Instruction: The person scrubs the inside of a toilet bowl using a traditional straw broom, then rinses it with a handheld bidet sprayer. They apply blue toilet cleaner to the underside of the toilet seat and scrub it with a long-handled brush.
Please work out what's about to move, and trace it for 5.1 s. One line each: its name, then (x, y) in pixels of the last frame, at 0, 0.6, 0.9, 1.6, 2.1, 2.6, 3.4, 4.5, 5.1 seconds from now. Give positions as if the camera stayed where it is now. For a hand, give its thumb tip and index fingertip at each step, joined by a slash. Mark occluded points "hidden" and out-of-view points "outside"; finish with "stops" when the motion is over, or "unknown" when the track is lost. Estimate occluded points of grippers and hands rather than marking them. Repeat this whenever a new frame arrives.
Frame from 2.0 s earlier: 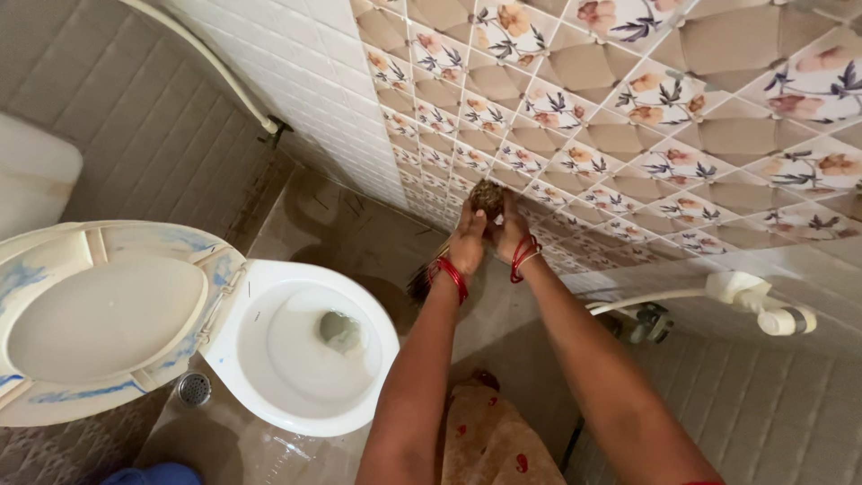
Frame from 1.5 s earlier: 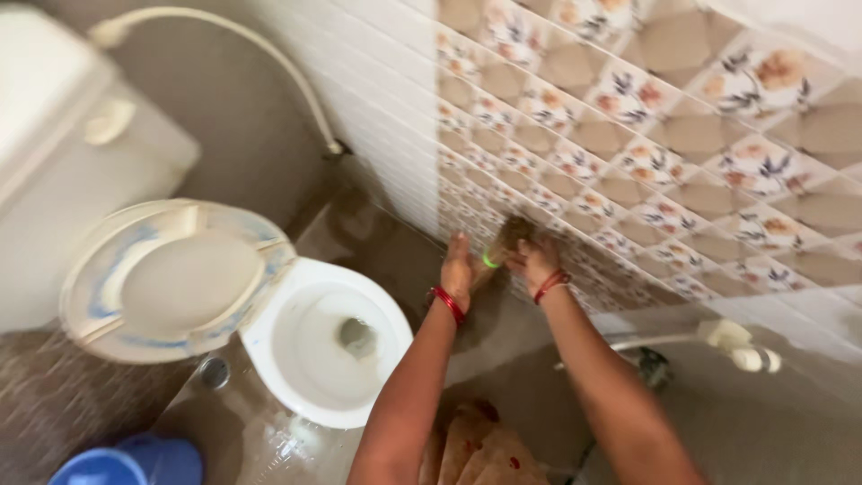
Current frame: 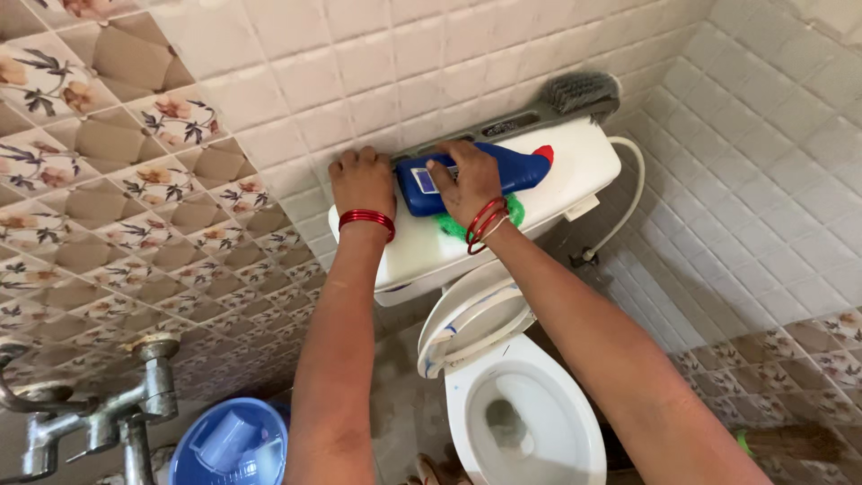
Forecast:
grey long-handled toilet brush: (496, 127) (497, 115) (492, 109) (532, 112) (676, 237) (582, 379) (529, 421) (457, 385) (464, 401)
left hand: (379, 181)/(382, 169) (410, 126)/(406, 130) (411, 123)/(406, 129) (443, 131)/(443, 131) (548, 265)/(540, 254) (560, 473)/(539, 410) outside outside outside/(453, 484)
right hand: (430, 162)/(438, 145) (446, 168)/(449, 156) (459, 158)/(459, 140) (518, 136)/(521, 131) (659, 235)/(671, 227) (560, 386)/(564, 370) (515, 421)/(520, 405) (432, 416)/(464, 385) (435, 425)/(465, 400)

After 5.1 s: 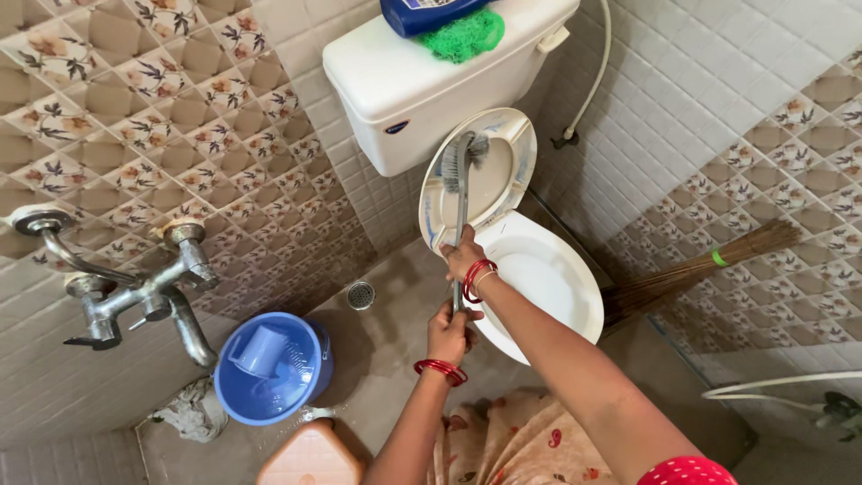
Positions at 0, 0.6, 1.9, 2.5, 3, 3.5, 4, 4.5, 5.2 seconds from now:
grey long-handled toilet brush: (462, 222) (458, 219) (503, 214) (484, 202) (448, 243) (501, 189) (455, 233) (502, 196) (465, 234)
left hand: (463, 311)/(468, 296) (458, 300)/(458, 284) (459, 303)/(451, 294) (453, 286)/(450, 285) (450, 324)/(453, 331) (494, 259)/(491, 255) (473, 308)/(489, 310) (503, 270)/(503, 277) (499, 303)/(507, 306)
right hand: (441, 245)/(464, 229) (437, 238)/(453, 224) (485, 217)/(488, 236) (477, 213)/(490, 210) (442, 261)/(464, 238) (489, 200)/(511, 184) (449, 259)/(469, 224) (489, 207)/(516, 182) (460, 257)/(478, 218)

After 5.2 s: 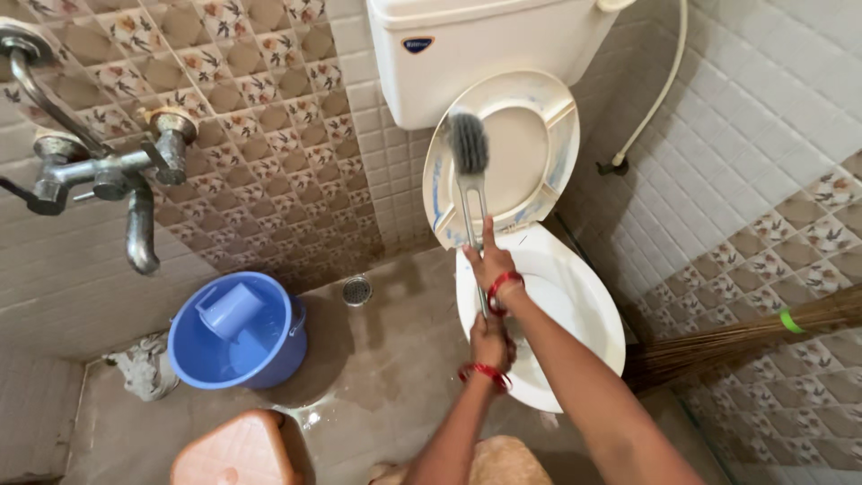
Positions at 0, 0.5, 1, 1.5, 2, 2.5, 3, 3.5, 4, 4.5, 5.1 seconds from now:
grey long-handled toilet brush: (475, 222) (492, 227) (483, 216) (498, 224) (538, 204) (508, 215) (451, 210) (507, 169) (483, 169) (532, 225) (541, 213)
left hand: (493, 303)/(502, 310) (513, 309)/(524, 314) (504, 303)/(501, 294) (547, 312)/(547, 307) (540, 292)/(541, 301) (479, 277)/(498, 302) (429, 308)/(439, 309) (469, 241)/(455, 246) (434, 245)/(421, 251) (502, 291)/(498, 290) (503, 302)/(501, 284)
right hand: (464, 246)/(492, 212) (480, 242)/(504, 201) (479, 217)/(486, 205) (487, 241)/(505, 206) (519, 214)/(549, 195) (505, 212)/(515, 196) (432, 218)/(467, 203) (500, 161)/(517, 167) (472, 156)/(483, 163) (550, 210)/(531, 209) (530, 208)/(530, 211)

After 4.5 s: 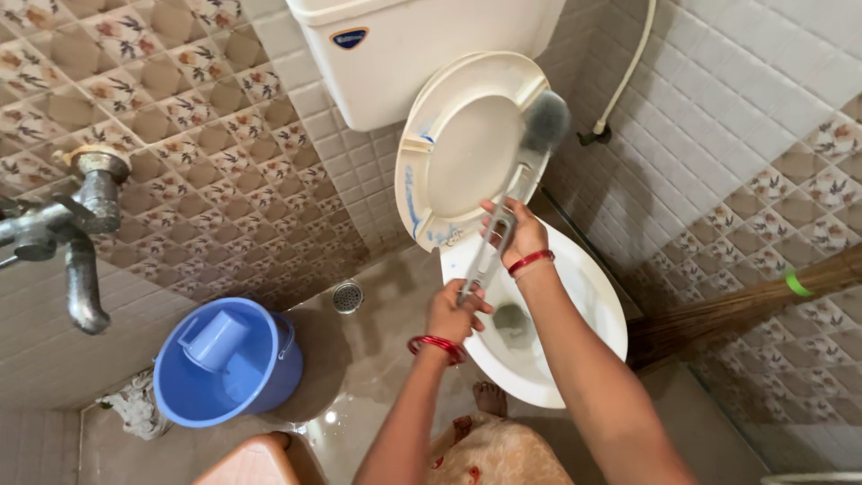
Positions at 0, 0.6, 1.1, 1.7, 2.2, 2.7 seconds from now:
grey long-handled toilet brush: (505, 216) (513, 202) (495, 180) (484, 180) (442, 211) (504, 197)
left hand: (482, 293)/(478, 291) (484, 304)/(480, 284) (471, 275)/(465, 279) (476, 283)/(474, 292) (469, 314)/(478, 318) (501, 289)/(500, 300)
right hand: (523, 196)/(504, 198) (500, 198)/(502, 200) (482, 170)/(488, 183) (461, 181)/(495, 172) (428, 230)/(454, 213) (487, 202)/(512, 203)

